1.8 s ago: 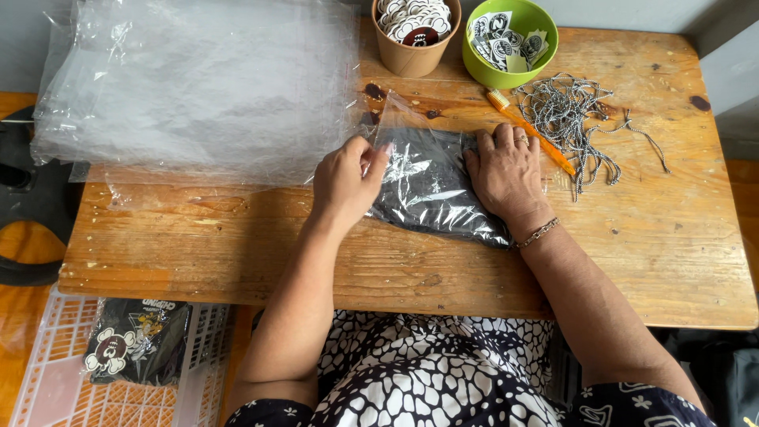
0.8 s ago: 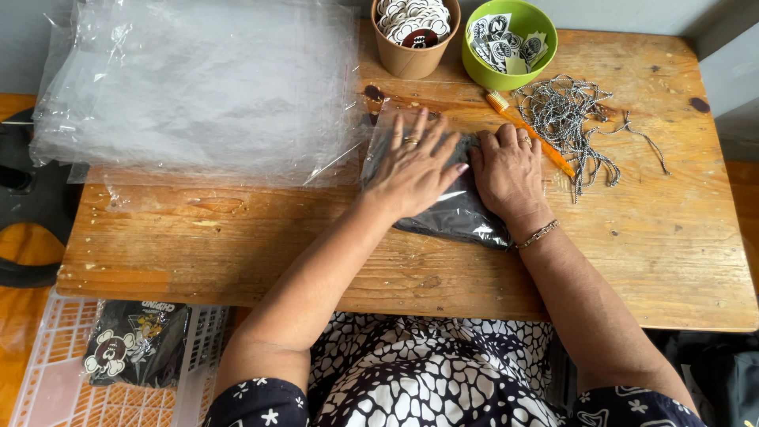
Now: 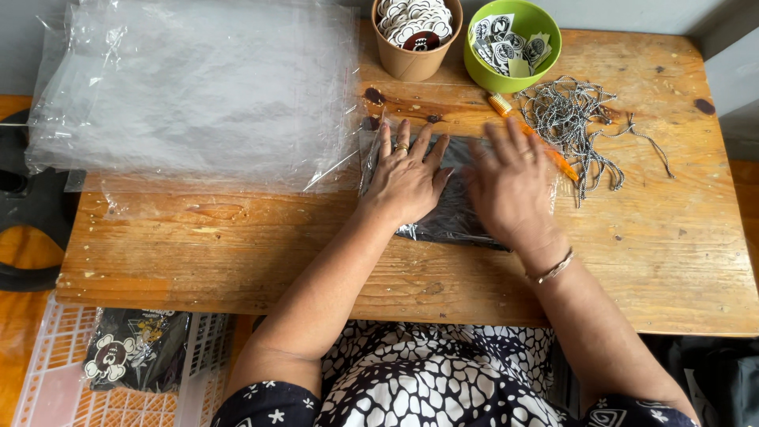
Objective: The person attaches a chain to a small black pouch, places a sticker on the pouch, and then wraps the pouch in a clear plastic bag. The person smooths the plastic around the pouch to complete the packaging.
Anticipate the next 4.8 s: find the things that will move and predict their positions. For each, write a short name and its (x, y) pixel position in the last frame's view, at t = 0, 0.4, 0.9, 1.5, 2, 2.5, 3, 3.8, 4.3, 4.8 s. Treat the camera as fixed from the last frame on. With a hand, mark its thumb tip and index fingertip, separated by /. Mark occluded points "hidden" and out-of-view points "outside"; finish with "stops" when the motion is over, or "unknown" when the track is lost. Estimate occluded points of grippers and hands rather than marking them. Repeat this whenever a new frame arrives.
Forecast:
left hand: (450, 169)/(445, 138) (445, 169)/(440, 137) (441, 169)/(437, 137) (439, 171)/(434, 138) (427, 169)/(423, 136) (419, 164)/(414, 133) (488, 188)/(467, 156) (433, 174)/(396, 144) (394, 157)/(362, 141) (401, 165)/(375, 131)
right hand: (467, 164)/(470, 138) (443, 185)/(452, 150) (442, 192)/(454, 150) (448, 182)/(464, 144) (460, 192)/(468, 148) (467, 195)/(475, 150) (476, 194)/(474, 149) (464, 196)/(473, 149) (502, 157)/(501, 131) (498, 174)/(496, 140)

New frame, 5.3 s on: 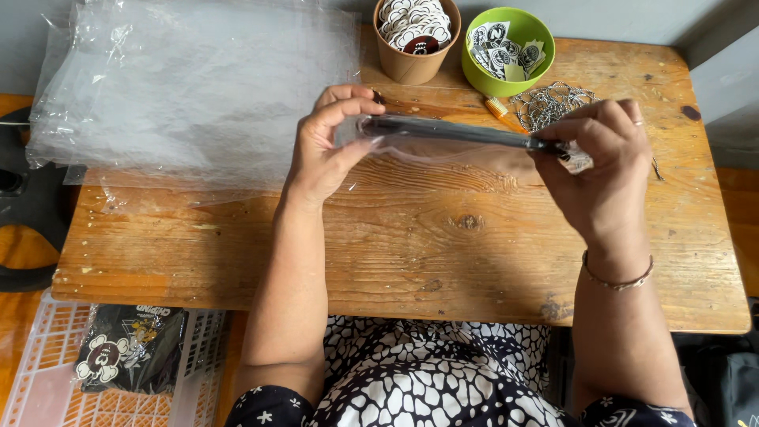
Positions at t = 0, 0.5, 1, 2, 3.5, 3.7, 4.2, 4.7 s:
black printed pouch in clear plastic bag: (457, 133) (440, 170) (444, 173) stops
left hand: (381, 139)/(379, 111) (342, 176)/(363, 169) (395, 162)/(371, 145) (384, 148)/(362, 132) (407, 135)/(393, 106) (439, 147)/(439, 114) (441, 163)/(439, 136) (438, 165)/(439, 134)
right hand: (531, 147)/(540, 138) (475, 232)/(475, 222) (493, 182)/(519, 160) (509, 192)/(525, 152) (498, 162)/(507, 137) (457, 156)/(470, 116) (442, 167)/(456, 128) (441, 170)/(456, 127)

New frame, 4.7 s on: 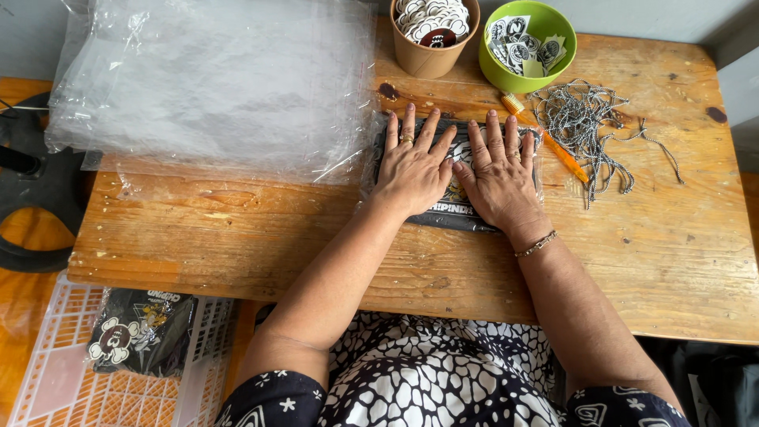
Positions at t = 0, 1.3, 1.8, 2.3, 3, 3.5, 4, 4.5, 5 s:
left hand: (451, 161)/(454, 129) (451, 161)/(446, 124) (449, 163)/(446, 125) (443, 155)/(431, 119) (455, 161)/(424, 126) (451, 157)/(422, 122) (442, 146)/(409, 110) (470, 165)/(455, 129) (468, 170)/(455, 133)
right hand: (454, 166)/(471, 123) (484, 162)/(515, 120) (470, 165)/(508, 124) (451, 170)/(476, 127) (454, 170)/(475, 126) (451, 173)/(475, 126) (449, 175)/(473, 128) (468, 177)/(486, 130) (452, 168)/(478, 127)

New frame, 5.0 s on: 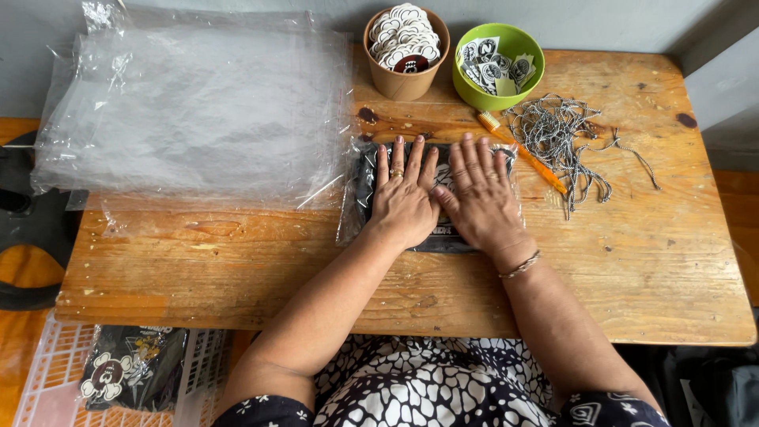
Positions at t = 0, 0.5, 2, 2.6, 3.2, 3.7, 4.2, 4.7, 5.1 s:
black printed pouch in clear plastic bag: (435, 197) (437, 195) (435, 195) (435, 196) (435, 197) (435, 198) (425, 214) stops
left hand: (448, 188)/(433, 152) (447, 194)/(436, 153) (447, 191)/(434, 151) (452, 187)/(431, 153) (398, 172)/(379, 136) (411, 172)/(385, 135) (451, 204)/(428, 165) (466, 222)/(442, 170) (468, 226)/(447, 171)
right hand: (432, 187)/(456, 146) (411, 197)/(437, 149) (460, 169)/(505, 136) (435, 188)/(463, 144) (433, 190)/(444, 147) (445, 186)/(455, 149) (462, 203)/(480, 202) (473, 144)/(473, 139) (474, 127)/(473, 117)

